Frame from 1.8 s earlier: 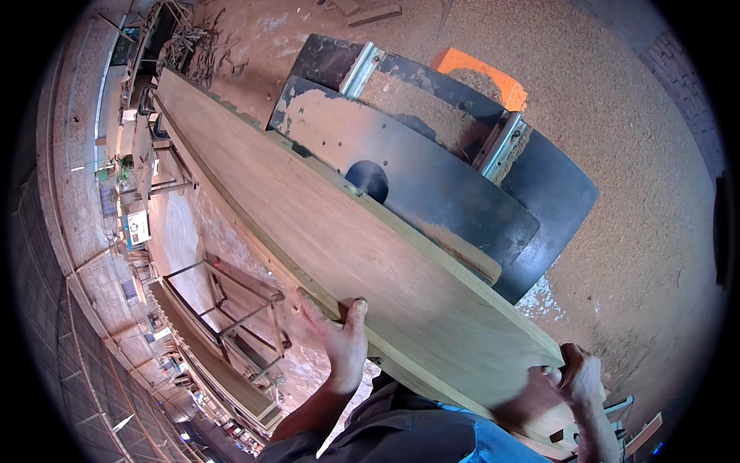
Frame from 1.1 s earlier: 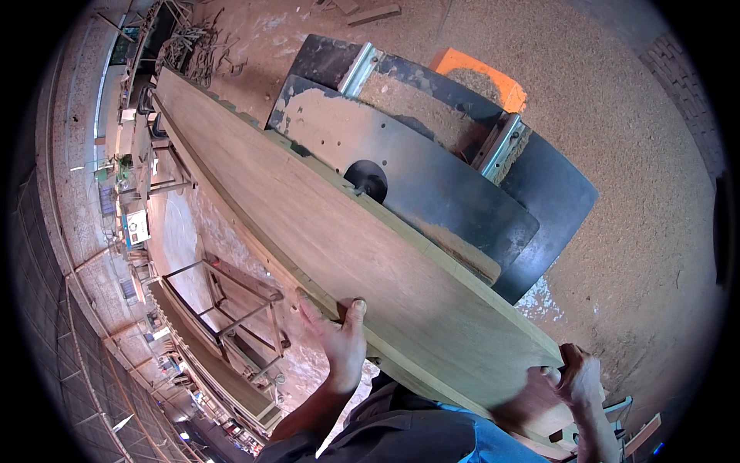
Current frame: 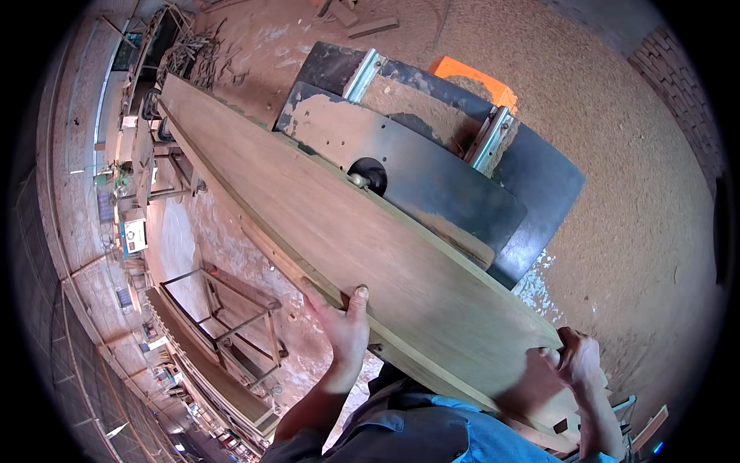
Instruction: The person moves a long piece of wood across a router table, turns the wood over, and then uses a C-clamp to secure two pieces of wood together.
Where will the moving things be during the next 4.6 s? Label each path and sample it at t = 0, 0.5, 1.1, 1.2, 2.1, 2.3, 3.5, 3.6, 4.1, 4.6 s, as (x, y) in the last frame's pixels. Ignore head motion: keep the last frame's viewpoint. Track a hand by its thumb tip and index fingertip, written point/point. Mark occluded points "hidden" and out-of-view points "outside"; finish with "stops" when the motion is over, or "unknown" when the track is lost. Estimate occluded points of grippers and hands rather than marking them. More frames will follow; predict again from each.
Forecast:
left hand: (364, 289)/(301, 277) (364, 286)/(303, 278) (359, 277)/(302, 275) (358, 277)/(302, 275) (359, 278)/(302, 274) (361, 280)/(300, 275) (372, 302)/(316, 287) (371, 302)/(316, 287) stops
right hand: (536, 350)/(562, 348) (533, 345)/(549, 331) (510, 329)/(519, 316) (511, 329)/(520, 316) (526, 344)/(544, 332) (526, 345)/(545, 321) (537, 363)/(565, 353) stops

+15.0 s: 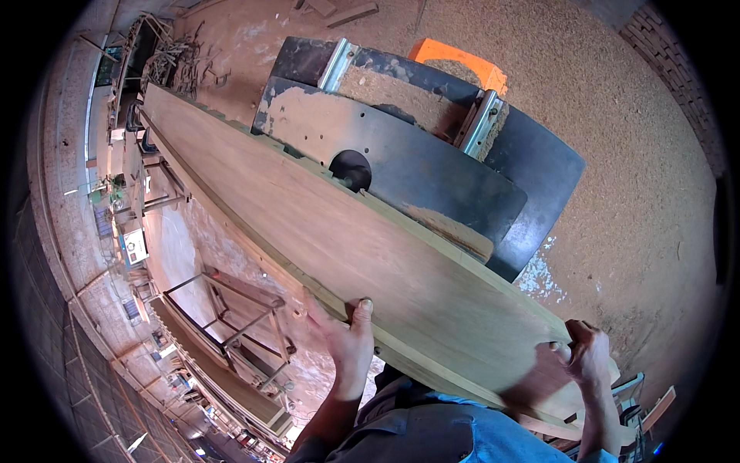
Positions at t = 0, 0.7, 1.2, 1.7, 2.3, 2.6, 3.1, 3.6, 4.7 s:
long notched wooden board with clamped guide strip: (349, 247) (347, 249) (342, 245) (334, 244) (332, 240) (332, 243) (334, 244) stops
left hand: (368, 300)/(306, 290) (359, 297)/(302, 285) (348, 295)/(293, 282) (217, 117)/(217, 113) (233, 121)/(238, 126) (238, 124)/(243, 127) stops
right hand: (546, 346)/(572, 343) (541, 343)/(567, 340) (537, 339)/(564, 335) (539, 343)/(568, 338) (548, 345)/(574, 343) (554, 349)/(580, 346) (558, 352)/(581, 349) (557, 355)/(581, 349) (552, 363)/(569, 338)

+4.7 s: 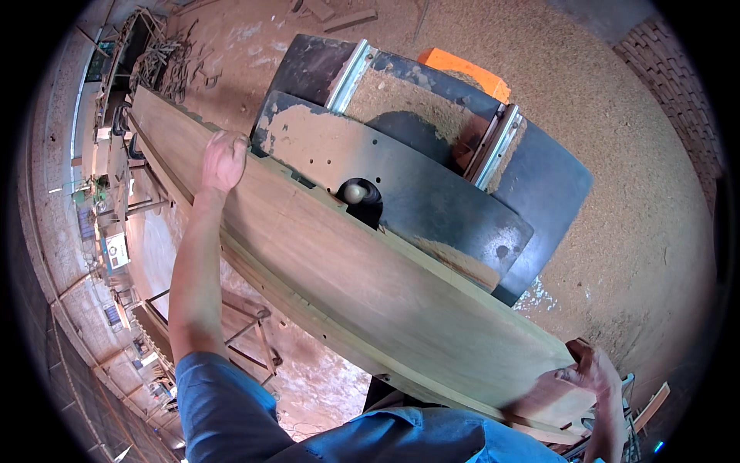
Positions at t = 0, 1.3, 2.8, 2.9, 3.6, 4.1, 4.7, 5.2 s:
long notched wooden board with clamped guide strip: (347, 277) (283, 273) (276, 293) (277, 294) (277, 287) (277, 288) (272, 293) (273, 293)
left hand: (239, 139)/(242, 142) (190, 176)/(196, 157) (181, 189)/(185, 168) stops
right hand: (553, 378)/(566, 353) (541, 417)/(581, 390) (532, 430)/(578, 405) (532, 431)/(578, 405) (536, 424)/(579, 399) (537, 424)/(577, 402) (531, 436)/(575, 413) (531, 435)/(575, 415)

